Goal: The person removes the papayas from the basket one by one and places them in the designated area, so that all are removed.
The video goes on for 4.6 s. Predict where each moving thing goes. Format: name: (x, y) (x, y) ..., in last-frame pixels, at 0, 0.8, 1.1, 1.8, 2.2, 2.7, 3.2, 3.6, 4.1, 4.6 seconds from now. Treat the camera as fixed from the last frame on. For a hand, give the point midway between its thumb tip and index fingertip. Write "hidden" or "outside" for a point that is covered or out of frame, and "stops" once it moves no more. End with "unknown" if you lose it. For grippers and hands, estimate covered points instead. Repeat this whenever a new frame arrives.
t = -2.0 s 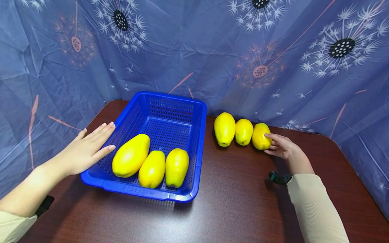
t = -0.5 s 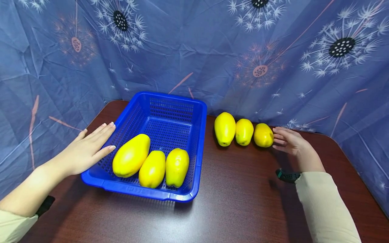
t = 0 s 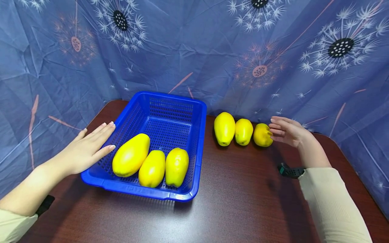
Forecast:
right hand: (275, 118) (241, 113) (227, 116) (205, 122) (194, 123) (178, 131) (173, 149) (173, 158) (173, 157) (177, 158)

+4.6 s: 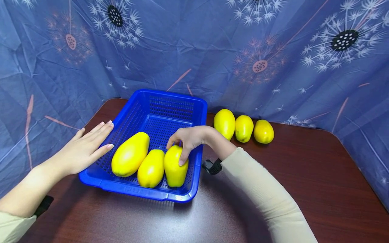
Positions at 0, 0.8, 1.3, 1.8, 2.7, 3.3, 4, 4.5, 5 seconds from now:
yellow papaya: (176, 166) (173, 158) (171, 144) (176, 133) (192, 118) (210, 116) (235, 116) (255, 120) (269, 126)
right hand: (176, 157) (172, 146) (177, 129) (185, 118) (203, 103) (221, 101) (246, 103) (266, 107) (281, 113)

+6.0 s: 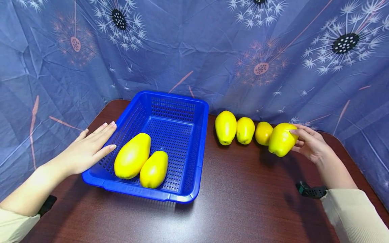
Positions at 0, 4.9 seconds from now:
right hand: (296, 128) (296, 108)

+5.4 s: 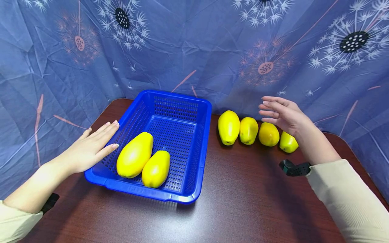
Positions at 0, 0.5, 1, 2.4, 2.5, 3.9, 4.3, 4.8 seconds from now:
yellow papaya: (156, 169) (156, 169) (156, 169) (158, 169) (158, 169) (169, 153) (182, 151) (197, 151)
right hand: (267, 100) (226, 115) (194, 133) (160, 168) (161, 167) (177, 145) (191, 144) (207, 144)

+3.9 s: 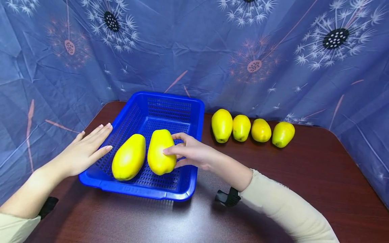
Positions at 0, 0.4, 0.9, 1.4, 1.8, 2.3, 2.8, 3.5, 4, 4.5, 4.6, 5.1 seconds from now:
yellow papaya: (162, 153) (174, 150) (189, 149) (201, 148) (209, 149) (218, 151) (222, 154) (223, 158) stops
right hand: (169, 145) (183, 143) (199, 142) (211, 142) (220, 143) (229, 145) (233, 148) (233, 153) stops

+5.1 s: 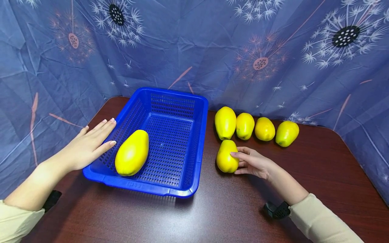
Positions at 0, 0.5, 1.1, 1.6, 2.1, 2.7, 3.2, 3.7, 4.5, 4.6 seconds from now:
yellow papaya: (227, 157) (225, 155) (214, 152) stops
right hand: (236, 151) (237, 151) (239, 149) (240, 133) (220, 116) (180, 109) (158, 112) (142, 127) (138, 146) (137, 147)

